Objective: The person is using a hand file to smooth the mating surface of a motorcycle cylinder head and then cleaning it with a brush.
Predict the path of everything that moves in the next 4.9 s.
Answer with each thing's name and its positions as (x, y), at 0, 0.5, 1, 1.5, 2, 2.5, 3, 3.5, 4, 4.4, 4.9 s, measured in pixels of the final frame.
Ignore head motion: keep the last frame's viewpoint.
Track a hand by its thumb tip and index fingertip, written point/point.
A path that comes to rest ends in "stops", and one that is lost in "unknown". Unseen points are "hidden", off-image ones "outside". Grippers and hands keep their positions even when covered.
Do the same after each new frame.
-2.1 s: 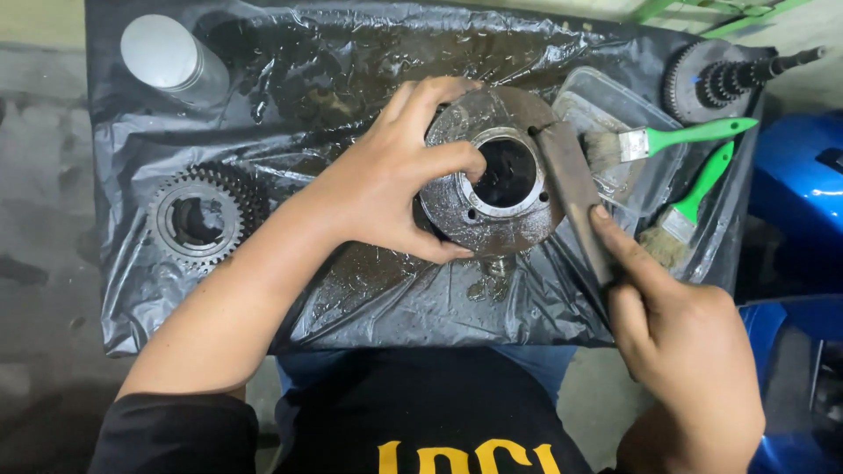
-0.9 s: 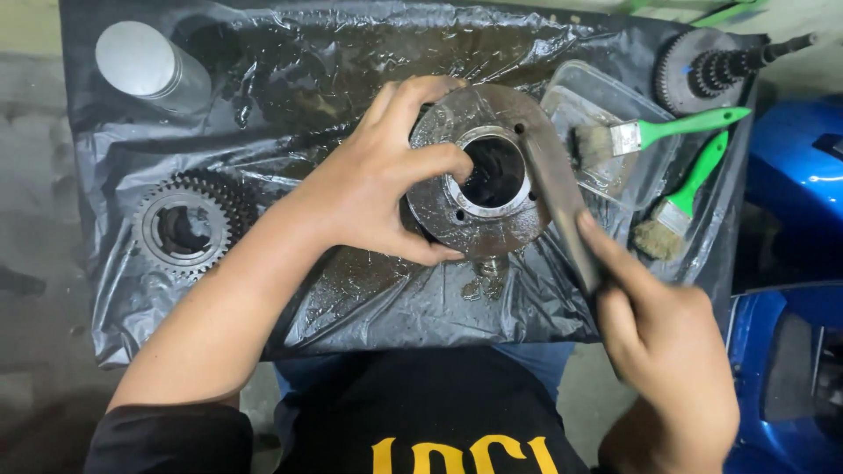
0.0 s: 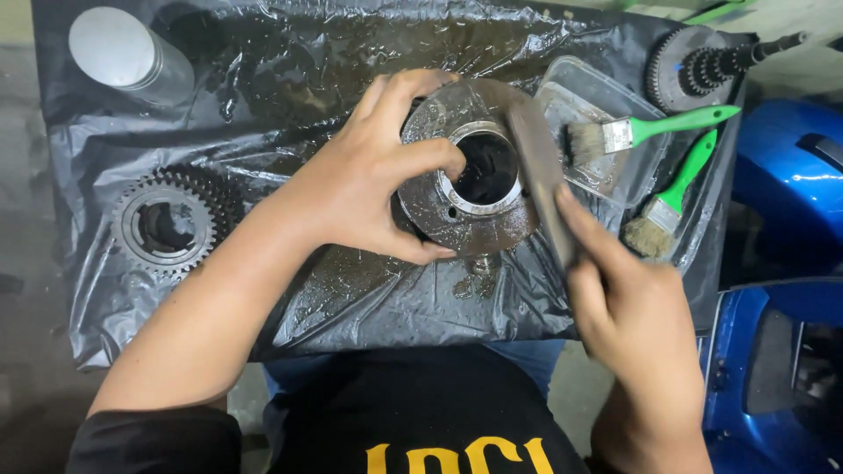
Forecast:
flat file-like wire brush: (548, 192) (535, 234) (549, 205) (509, 114) (519, 139) (525, 131) (545, 152) (565, 176) (549, 159) (547, 163) (564, 193)
right hand: (591, 264)/(563, 199) (569, 310)/(554, 244) (585, 281)/(568, 215) (559, 180)/(528, 113) (580, 202)/(539, 140) (593, 200)/(550, 139) (611, 219)/(570, 163) (628, 249)/(592, 188) (593, 241)/(568, 170) (596, 243)/(567, 174) (626, 273)/(584, 206)

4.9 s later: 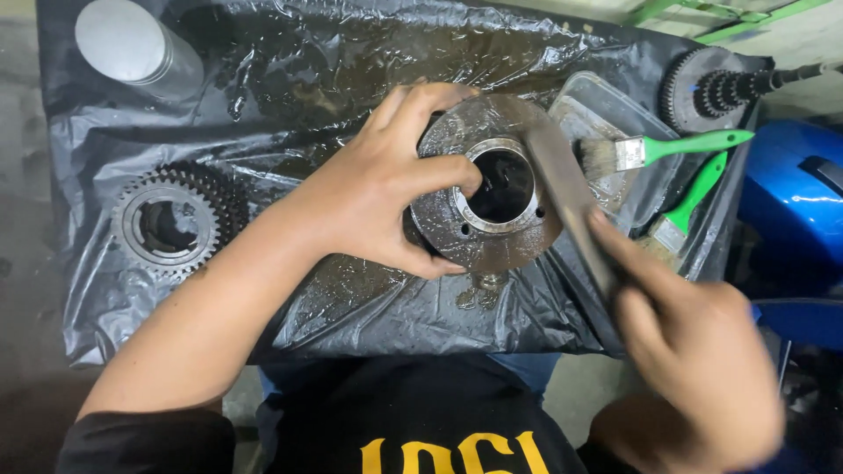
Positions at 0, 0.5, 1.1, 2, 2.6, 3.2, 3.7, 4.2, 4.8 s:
flat file-like wire brush: (578, 211) (597, 234) (539, 142) (663, 209) (654, 216) (632, 239) (608, 232) (579, 236) (579, 236)
green-handled paintbrush: (657, 149) (657, 149) (657, 149) (657, 149) (657, 149) (657, 149) (657, 149) (657, 149) (672, 138)
right hand: (636, 295)/(598, 225) (676, 294)/(620, 234) (606, 205)/(570, 151) (699, 255)/(649, 248) (658, 251)/(632, 240) (629, 258)/(601, 260) (595, 260)/(593, 248) (728, 148)/(717, 176) (706, 125)/(726, 123)

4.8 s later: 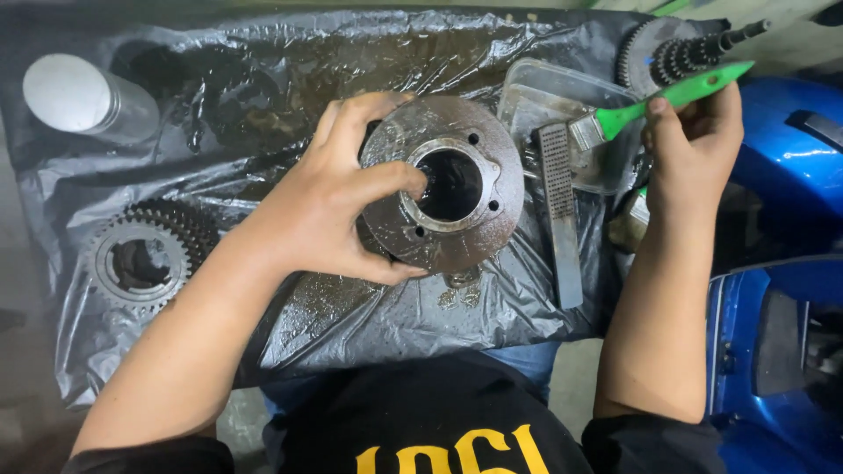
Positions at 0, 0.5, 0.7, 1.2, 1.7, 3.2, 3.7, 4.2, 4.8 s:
green-handled paintbrush: (624, 116) (594, 123) (608, 133) (637, 151) (674, 131) (556, 256) (564, 232) (563, 173) (569, 185)
right hand: (660, 99)/(679, 94) (604, 113)/(608, 98) (620, 125)/(634, 103) (648, 142)/(661, 120) (735, 100)/(754, 94) (610, 258)/(598, 259) (605, 213)/(627, 203) (642, 145)/(667, 140) (760, 132)/(673, 170)

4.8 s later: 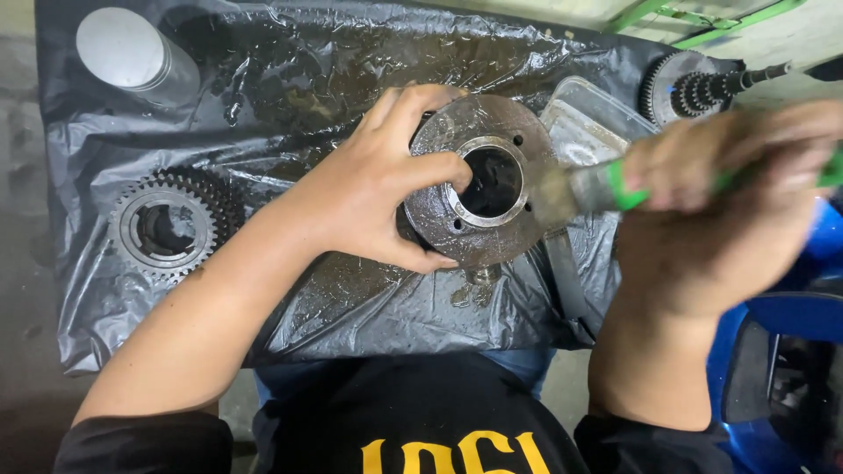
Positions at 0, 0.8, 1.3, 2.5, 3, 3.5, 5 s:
green-handled paintbrush: (652, 180) (632, 152) (618, 131) (703, 131) (655, 138) (680, 155) (718, 163)
clear plastic tub: (601, 140) (601, 140) (601, 140) (601, 140) (601, 140) (611, 152) (604, 170)
right hand: (813, 154)/(717, 185) (732, 91)/(681, 150) (727, 97)/(666, 137) (766, 84)/(711, 101) (657, 131)/(661, 141) (702, 122)/(706, 147) outside/(763, 142)

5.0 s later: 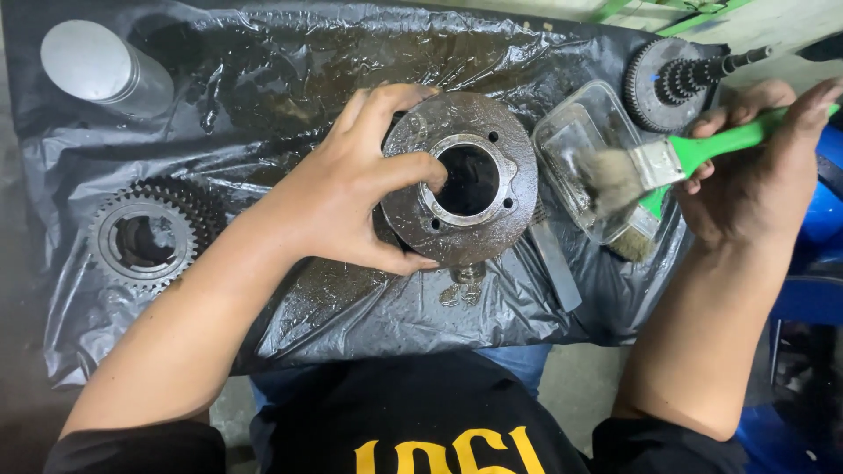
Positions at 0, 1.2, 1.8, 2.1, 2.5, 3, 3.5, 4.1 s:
green-handled paintbrush: (699, 149) (610, 177) (591, 230) (578, 251) (595, 224) (564, 271) (594, 129) (569, 96)
right hand: (833, 95)/(745, 125) (652, 143)/(645, 168) (665, 203)/(671, 207) (651, 235)/(644, 241) (680, 215)/(655, 226) (626, 272)/(594, 281) (674, 77)/(648, 99) (621, 22)/(619, 59)

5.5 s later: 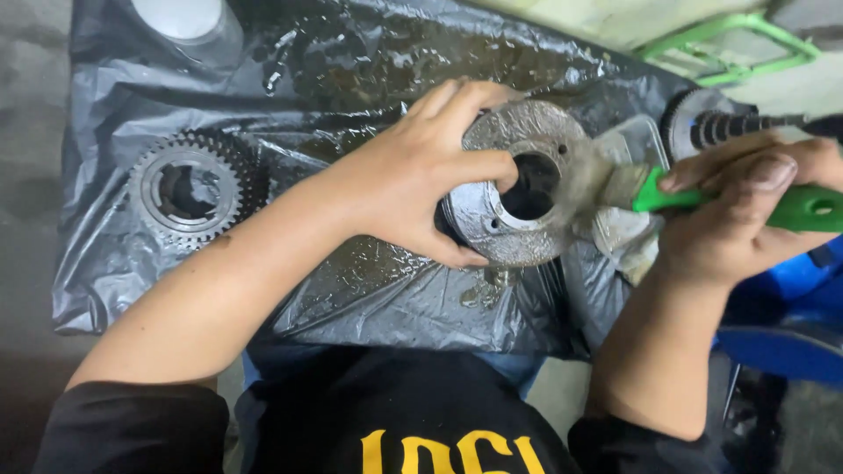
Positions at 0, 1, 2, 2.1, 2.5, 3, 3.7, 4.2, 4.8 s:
green-handled paintbrush: (674, 194) (616, 263) (534, 193) (558, 165) (620, 114) (566, 171) (672, 259) (741, 194) (653, 168)
left hand: (477, 262)/(496, 189) (469, 283)/(535, 142) (442, 91)/(489, 37) (445, 101)/(490, 40) (456, 109)/(500, 64) (454, 112)/(501, 64) (467, 117)/(504, 64) (481, 114)/(502, 61) (484, 111)/(496, 59)
right hand: (775, 157)/(734, 189) (681, 265)/(663, 270) (532, 163)/(532, 191) (610, 106)/(595, 159) (690, 35)/(652, 85) (612, 127)/(592, 178) (747, 244)/(716, 261) (793, 148)/(782, 150) (693, 177)/(694, 183)

